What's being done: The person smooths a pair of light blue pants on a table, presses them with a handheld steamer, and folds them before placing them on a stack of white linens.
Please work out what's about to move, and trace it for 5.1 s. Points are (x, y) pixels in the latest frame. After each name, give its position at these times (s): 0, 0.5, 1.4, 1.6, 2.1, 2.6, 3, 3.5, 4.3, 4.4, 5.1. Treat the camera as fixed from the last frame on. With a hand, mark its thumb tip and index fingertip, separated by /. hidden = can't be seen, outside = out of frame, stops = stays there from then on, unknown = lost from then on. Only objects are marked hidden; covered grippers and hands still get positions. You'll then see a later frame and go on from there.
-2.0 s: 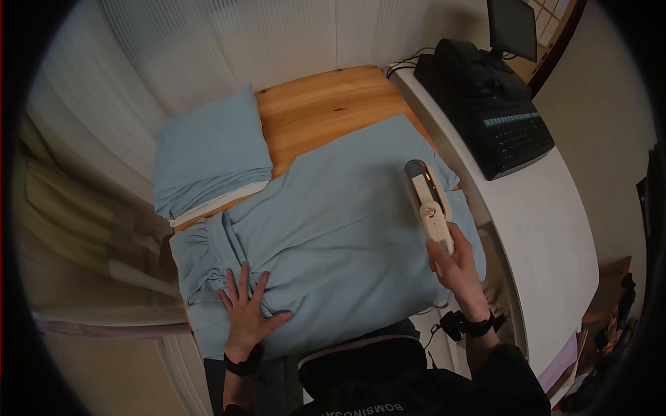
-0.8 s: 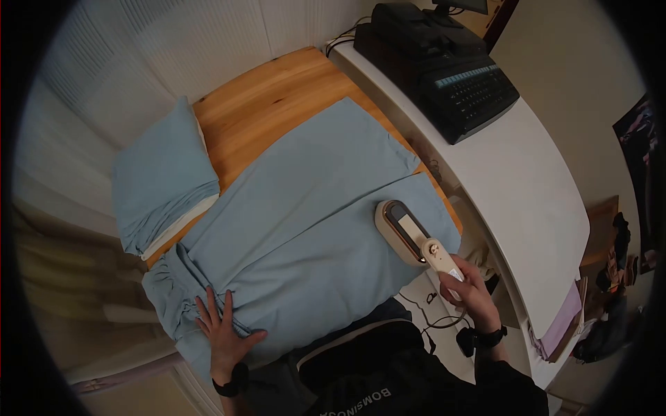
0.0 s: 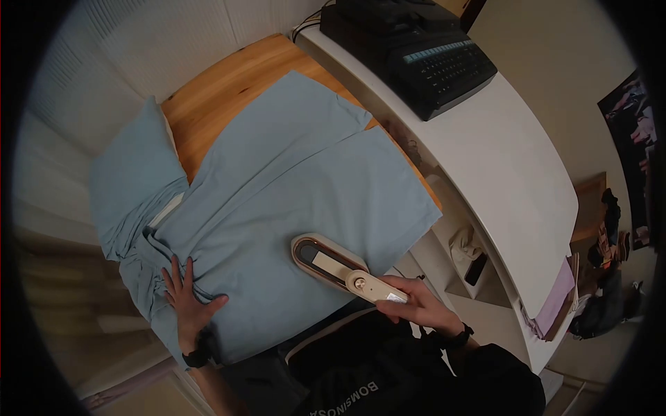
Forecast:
light blue pants: (276, 208) (276, 208) (276, 208) (253, 238) (261, 245) (252, 212) (258, 206) (252, 217) (265, 250) (266, 250) (250, 253)
cream handheld steamer: (343, 272) (498, 202) (532, 207) stops
left hand: (231, 302)/(189, 261) (230, 301)/(189, 263) (205, 316)/(179, 299) (125, 356)/(127, 345) (152, 397)/(153, 384) (118, 356)/(125, 339) (149, 324)/(148, 316) (143, 321)/(143, 314) (142, 366)/(132, 349) (144, 366)/(136, 350) (128, 337)/(134, 334)
right hand: (381, 300)/(369, 282) (517, 241)/(508, 233) (356, 262)/(348, 232) (374, 271)/(356, 236) (452, 229)/(429, 214) (329, 53)/(321, 44) (323, 114)/(336, 90) (371, 128)/(370, 120) (412, 157)/(407, 143) (405, 155)/(400, 138) (321, 126)/(312, 121)

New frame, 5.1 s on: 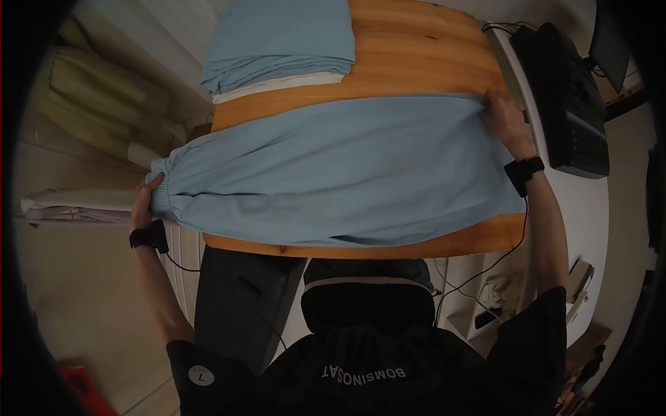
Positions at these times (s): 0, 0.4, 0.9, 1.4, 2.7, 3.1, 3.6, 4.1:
light blue pants: (343, 172) (348, 171) (349, 175) (377, 176) (395, 164) (368, 166) (339, 163) (379, 168)
left hand: (161, 173)/(167, 174) (155, 168)/(158, 174) (144, 177)/(151, 180) (263, 130)/(249, 119) (308, 200)/(307, 151) (288, 184)/(276, 147) (107, 202)/(111, 192) (345, 210)/(330, 166)
right hand: (492, 113)/(488, 104) (436, 225)/(429, 213) (425, 248)/(426, 222) (400, 269)/(401, 232) (514, 176)/(531, 162) (489, 113)/(485, 97) (477, 80)/(480, 73) (500, 142)/(509, 132)

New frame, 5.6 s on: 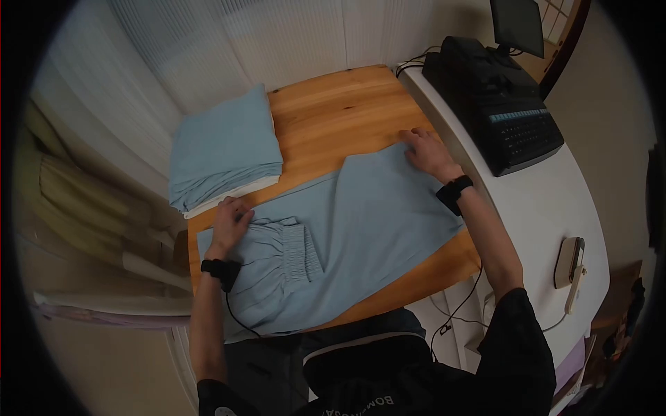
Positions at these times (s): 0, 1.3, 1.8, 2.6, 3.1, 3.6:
light blue pants: (333, 237) (312, 256) (322, 238) (273, 259) (276, 265) (293, 275)
left hand: (249, 214)/(245, 212) (278, 283)/(262, 243) (330, 276)/(301, 247) (239, 302)/(223, 294) (236, 311)/(211, 308) (259, 333)/(255, 328)
right hand: (412, 150)/(409, 136) (459, 196)/(463, 198) (459, 172)/(457, 175) (307, 301)/(302, 282) (332, 275)/(344, 255) (364, 282)/(374, 276)

